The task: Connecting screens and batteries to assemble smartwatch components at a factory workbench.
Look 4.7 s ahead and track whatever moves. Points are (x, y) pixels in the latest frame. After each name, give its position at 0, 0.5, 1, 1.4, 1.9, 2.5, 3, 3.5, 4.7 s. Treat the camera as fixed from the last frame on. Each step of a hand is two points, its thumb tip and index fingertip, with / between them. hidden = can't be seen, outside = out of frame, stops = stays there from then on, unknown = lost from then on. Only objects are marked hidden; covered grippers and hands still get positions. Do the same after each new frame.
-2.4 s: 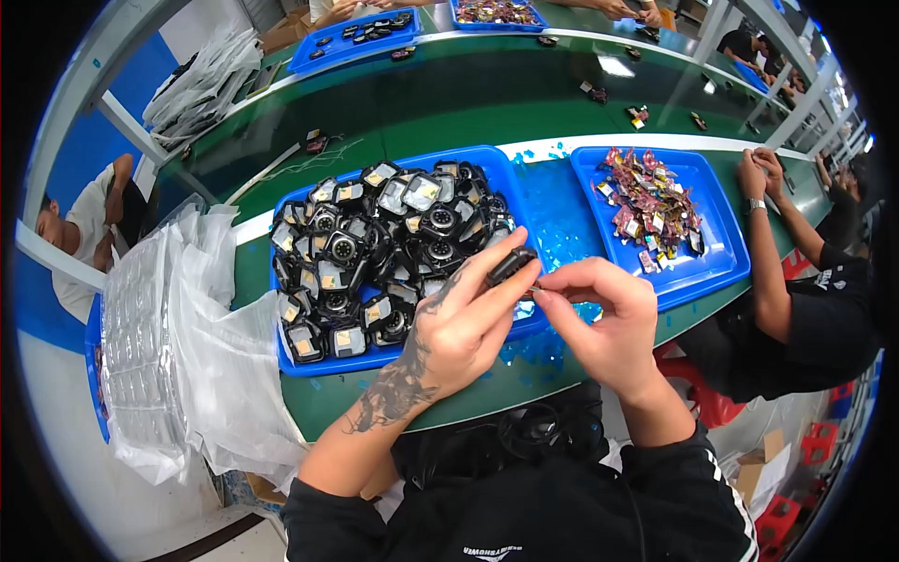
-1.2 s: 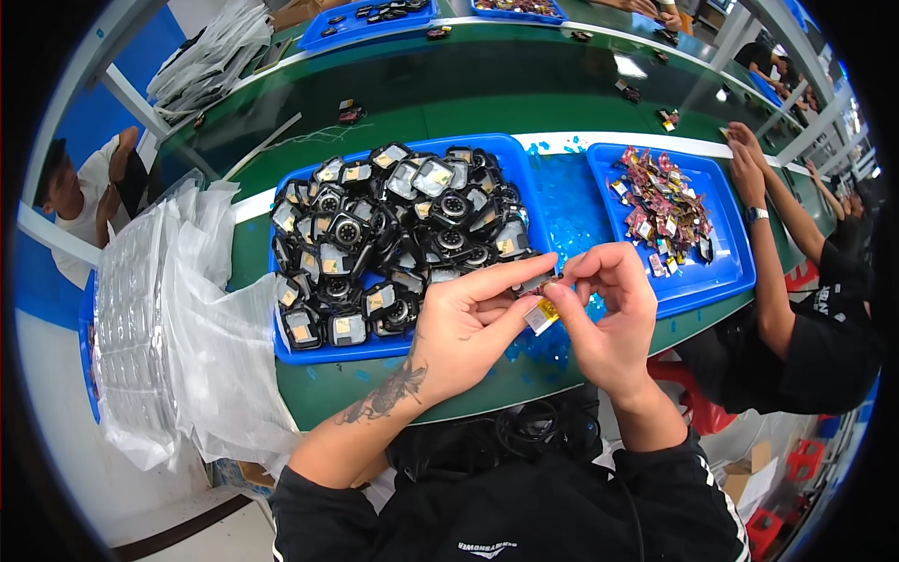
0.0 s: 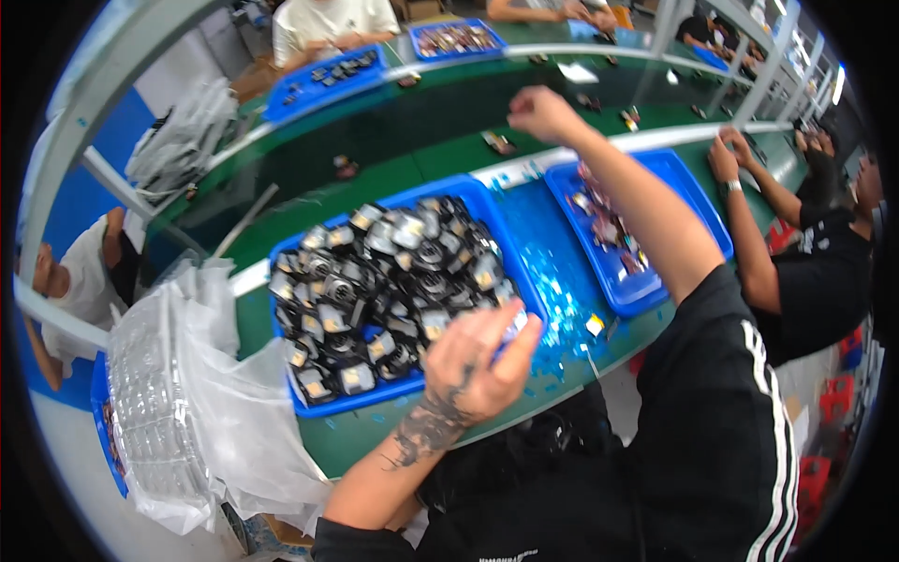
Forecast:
battery with red circuit board: (596, 326) (597, 326) (560, 339) (539, 341) (536, 341) (533, 314) (555, 333) (548, 349) (531, 335)
black smartwatch case: hidden hidden hidden hidden hidden hidden hidden (479, 281) (513, 305)
left hand: (511, 330)/(528, 312) (479, 332)/(491, 307) (544, 356)/(551, 326) (525, 348)/(529, 333) (516, 343)/(524, 330) (425, 238)/(406, 217) (402, 237)/(381, 210) (475, 274)/(467, 264) (509, 337)/(502, 293)
right hand: (505, 123)/(515, 114) (611, 346)/(615, 331) (555, 352)/(565, 343) (551, 329)/(549, 325) (551, 278)/(554, 267) (561, 303)/(558, 289) (567, 334)/(558, 323) (544, 331)/(535, 309) (524, 321)/(526, 311)

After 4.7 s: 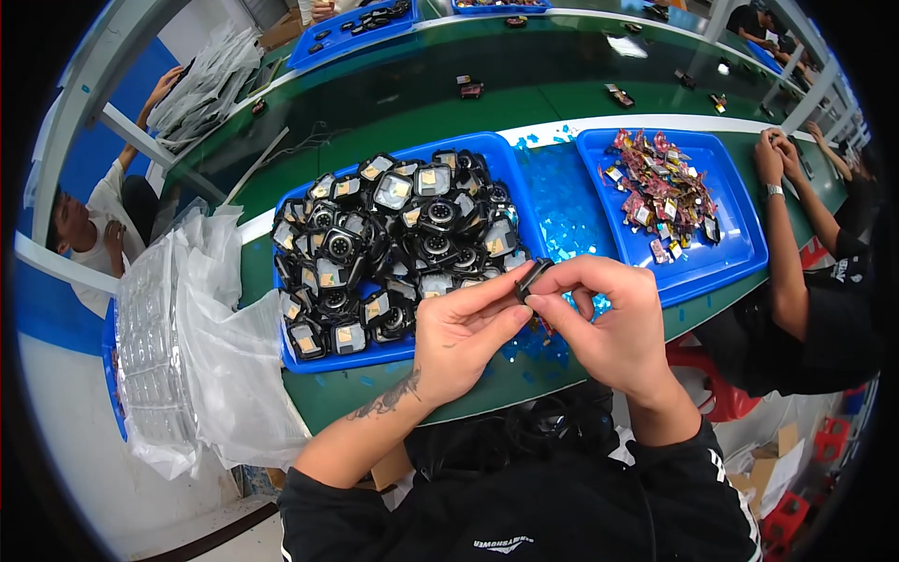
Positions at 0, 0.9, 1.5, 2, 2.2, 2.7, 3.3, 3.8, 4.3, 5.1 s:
battery with red circuit board: (541, 323) (546, 330) (539, 344) (542, 330) (532, 328) (531, 334) (507, 335) (500, 100) (513, 97) (550, 89)
black smartwatch case: (532, 278) (535, 298) (533, 310) (540, 289) (537, 286) (529, 287) (508, 296) (514, 96) (526, 95) (559, 91)
left hand: (522, 313)/(523, 262) (515, 315)/(547, 297) (532, 335)/(537, 319) (529, 322)/(540, 279) (523, 319)/(536, 275) (521, 312)/(512, 251) (523, 310)/(505, 270) (545, 357)/(565, 368) (537, 361)/(543, 364) (474, 227)/(496, 208)
right hand: (541, 300)/(545, 289) (564, 314)/(565, 302) (567, 330)/(573, 313) (558, 306)/(582, 293) (551, 305)/(577, 297) (540, 309)/(568, 289) (537, 303)/(550, 260) (512, 104)/(528, 80) (443, 148)/(455, 139) (649, 188)/(669, 191)

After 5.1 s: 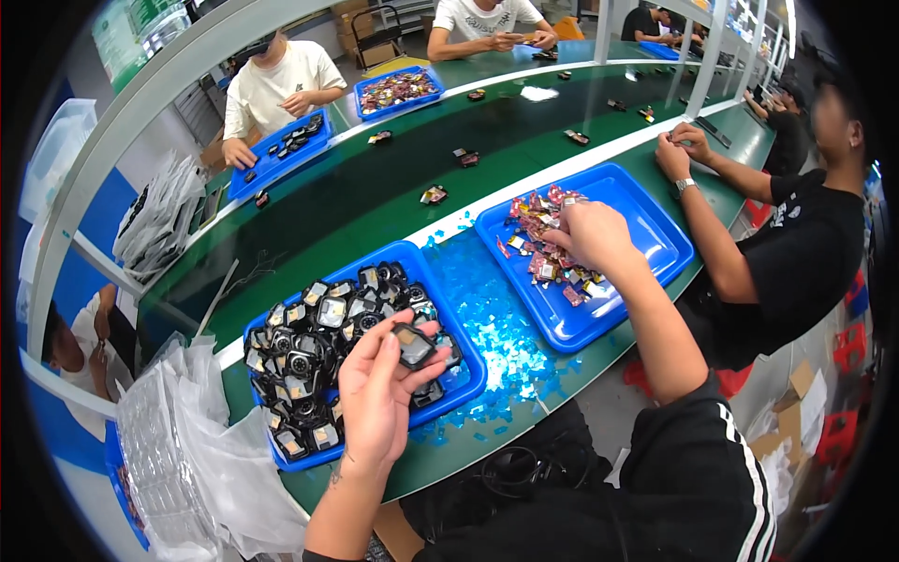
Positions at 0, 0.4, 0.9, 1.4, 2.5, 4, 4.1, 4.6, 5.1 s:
black smartwatch case: (412, 346) (417, 351) (429, 333) (426, 349) (403, 330) (429, 346) (430, 348) (452, 363) (445, 356)
battery with red circuit board: hidden (579, 229) (493, 336) (463, 357) (466, 359) (458, 390) (456, 391) (444, 346) (452, 337)
left hand: (387, 334)/(404, 313) (426, 345)/(434, 329) (488, 381)/(473, 344) (462, 372)/(452, 361) (413, 353)/(386, 299) (437, 372)/(442, 346) (440, 373)/(442, 346) (455, 377)/(461, 363) (456, 378)/(444, 331)
right hand: (551, 240)/(572, 235) (575, 214)/(573, 204) (498, 342)/(497, 329) (468, 347)/(469, 339) (466, 348)/(464, 339) (468, 366)/(465, 352) (469, 368)/(467, 355) (476, 362)/(475, 348) (468, 363)/(481, 335)

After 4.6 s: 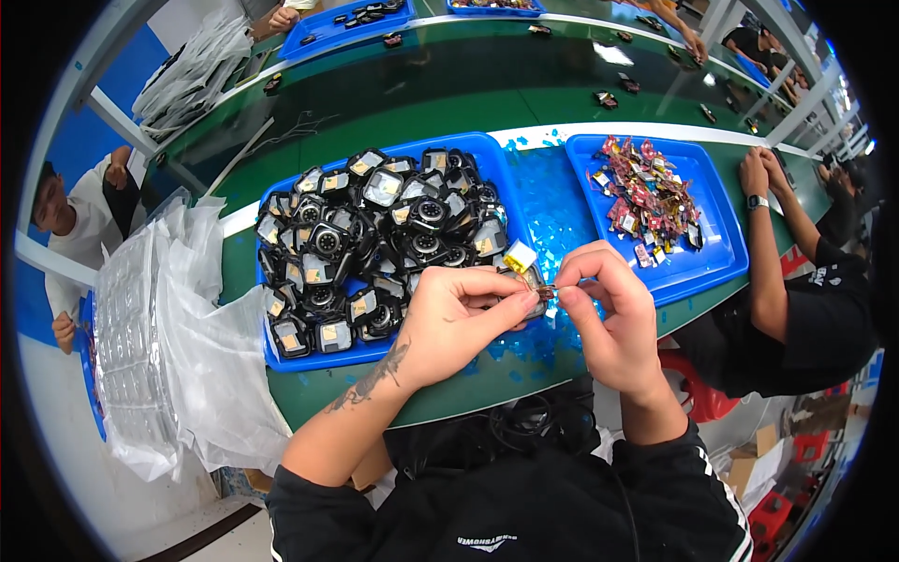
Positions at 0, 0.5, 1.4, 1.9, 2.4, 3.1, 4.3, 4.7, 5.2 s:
black smartwatch case: (525, 285) (521, 274) (492, 243) hidden hidden hidden hidden hidden (243, 273)
battery with red circuit board: (524, 263) (537, 255) (490, 234) hidden hidden hidden hidden hidden (234, 290)
left hand: (527, 303)/(533, 289) (527, 304)/(527, 245) (502, 267)/(483, 208) (559, 333)/(596, 306) (588, 371)/(638, 348) (584, 391)/(622, 377) (599, 402)/(634, 374) (567, 413)/(593, 374) (248, 276)/(225, 269)
right hand: (557, 293)/(562, 277) (545, 291)/(572, 264) (545, 213)/(542, 175) unknown

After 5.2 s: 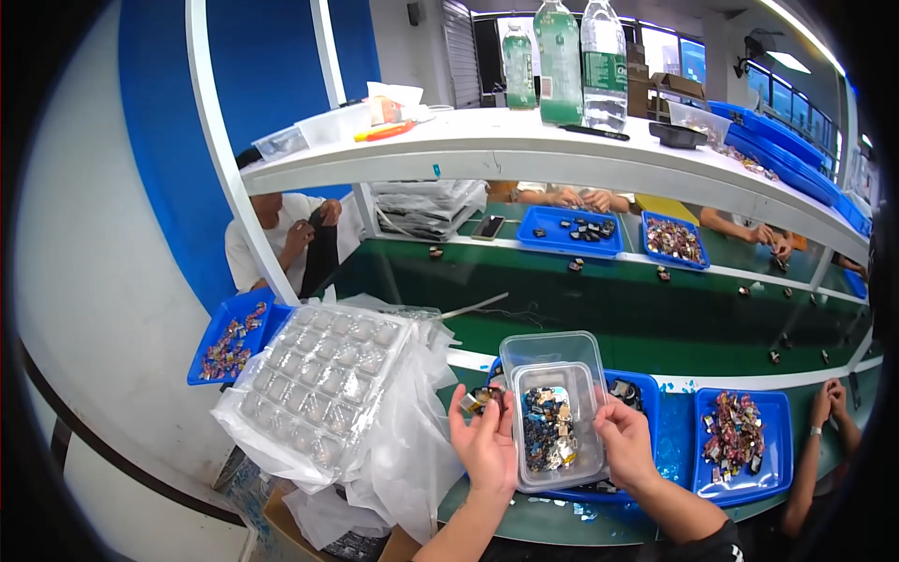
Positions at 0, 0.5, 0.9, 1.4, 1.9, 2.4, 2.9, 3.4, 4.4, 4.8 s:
black smartwatch case: (485, 399) (352, 96) (329, 119) (597, 475) (620, 491) (621, 509) (616, 472) (624, 472) stops
battery with red circuit board: (471, 405) (328, 112) (309, 128) (581, 465) (604, 480) (615, 506) (602, 469) (608, 471) (609, 482) (614, 486)
clear plastic tub of small parts: (556, 412) (474, 139) (479, 116) hidden hidden hidden hidden hidden hidden hidden
left hand: (494, 404)/(464, 387) (354, 93)/(353, 95) (332, 113)/(305, 122) (595, 482)/(592, 412) (617, 497)/(611, 436) (616, 517)/(601, 442) (616, 486)/(602, 439) (626, 488)/(629, 453) (628, 482)/(635, 464) (626, 481)/(635, 464)
right hand: (593, 423)/(595, 426) (527, 74)/(512, 90) (546, 66)/(543, 75) (608, 419)/(609, 409) (624, 450)/(625, 433) (614, 451)/(616, 444) (646, 468)/(654, 460) (638, 473)/(645, 465) stops

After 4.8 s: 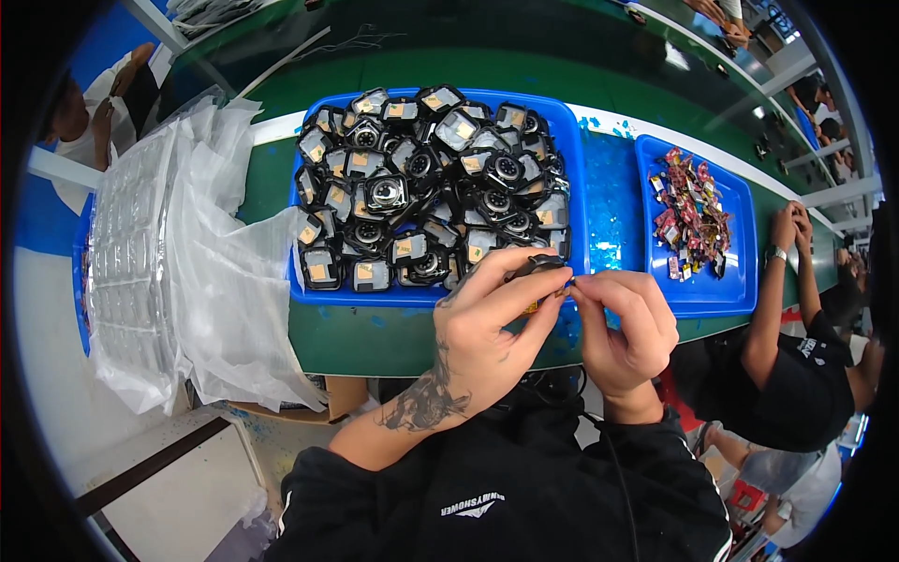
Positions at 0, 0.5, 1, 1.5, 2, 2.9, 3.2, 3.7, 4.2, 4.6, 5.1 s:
black smartwatch case: (542, 268) (545, 276) (546, 279) (544, 287) (552, 297) (550, 295) (545, 294) (548, 292) (573, 61) (577, 80) (600, 78)
battery with red circuit board: (531, 306) (537, 310) (542, 314) hidden hidden (522, 314) (513, 296) (540, 286) (565, 49) (571, 71) (590, 66)
left hand: (551, 295)/(563, 267) (555, 296)/(568, 272) (558, 302)/(569, 276) (554, 312)/(568, 291) (555, 334)/(569, 314) (558, 335)/(564, 307) (546, 318)/(550, 253) (543, 325)/(524, 226) unknown
right hand: (579, 285)/(589, 281) (580, 286)/(592, 281) (582, 286)/(595, 283) (579, 296)/(591, 289) (579, 322)/(584, 313) (570, 317)/(576, 307) (568, 315)/(576, 289) (561, 301)/(567, 262) (574, 70)/(582, 54) (577, 86)/(589, 77) (460, 122)/(471, 111)

